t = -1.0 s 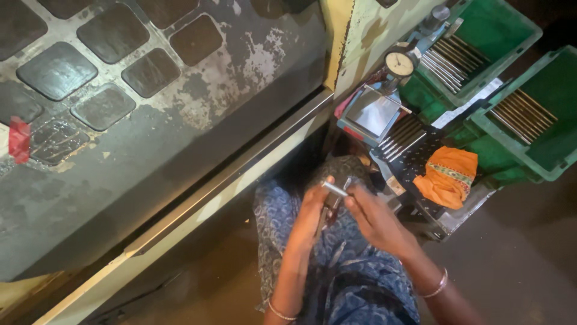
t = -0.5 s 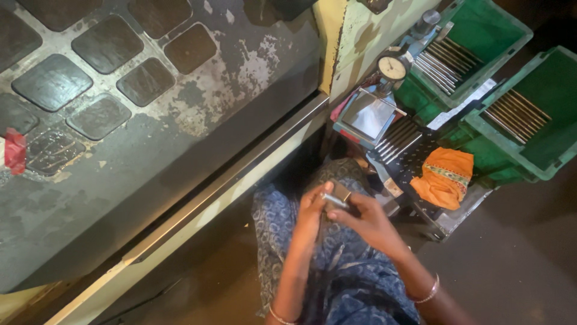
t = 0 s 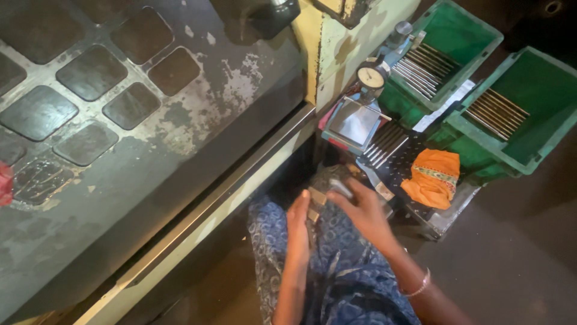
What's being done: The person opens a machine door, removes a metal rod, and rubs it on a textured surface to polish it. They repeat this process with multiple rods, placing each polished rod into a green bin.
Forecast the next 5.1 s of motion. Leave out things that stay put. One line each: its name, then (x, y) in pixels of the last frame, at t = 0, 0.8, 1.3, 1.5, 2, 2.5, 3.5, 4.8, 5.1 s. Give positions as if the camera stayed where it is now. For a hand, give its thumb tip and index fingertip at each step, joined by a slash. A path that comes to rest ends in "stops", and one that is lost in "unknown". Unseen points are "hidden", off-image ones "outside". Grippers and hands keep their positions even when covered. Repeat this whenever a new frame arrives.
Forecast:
shiny steel rod: (343, 190) (341, 180) (370, 105) (367, 107) (332, 165) (342, 177) (400, 79) hidden hidden
small metal gauge block: (315, 206) (328, 186) (323, 187) (325, 188) hidden hidden hidden hidden hidden
left hand: (305, 194)/(318, 201) (316, 170)/(324, 162) (316, 181)/(319, 175) (319, 181)/(323, 177) (323, 156)/(326, 146) (338, 173)/(344, 154) (363, 179)/(365, 174) (369, 172)/(364, 161) (355, 183)/(353, 171)
right hand: (333, 197)/(335, 195) (340, 193)/(344, 179) (365, 100)/(371, 98) (363, 106)/(366, 98) (336, 179)/(339, 167) (358, 187)/(346, 198) (389, 66)/(394, 75) (386, 171)/(387, 159) (416, 167)/(412, 160)

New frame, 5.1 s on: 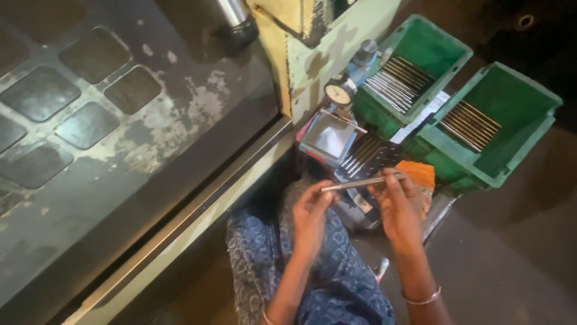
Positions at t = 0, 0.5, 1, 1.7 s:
shiny steel rod: (362, 182) (341, 200) (316, 230) (312, 228)
left hand: (331, 197)/(330, 184) (332, 224)/(332, 212) (276, 240)/(287, 239) (274, 239)/(283, 228)
right hand: (391, 181)/(387, 174) (353, 183)/(347, 193) (318, 212)/(307, 231) (310, 216)/(303, 229)

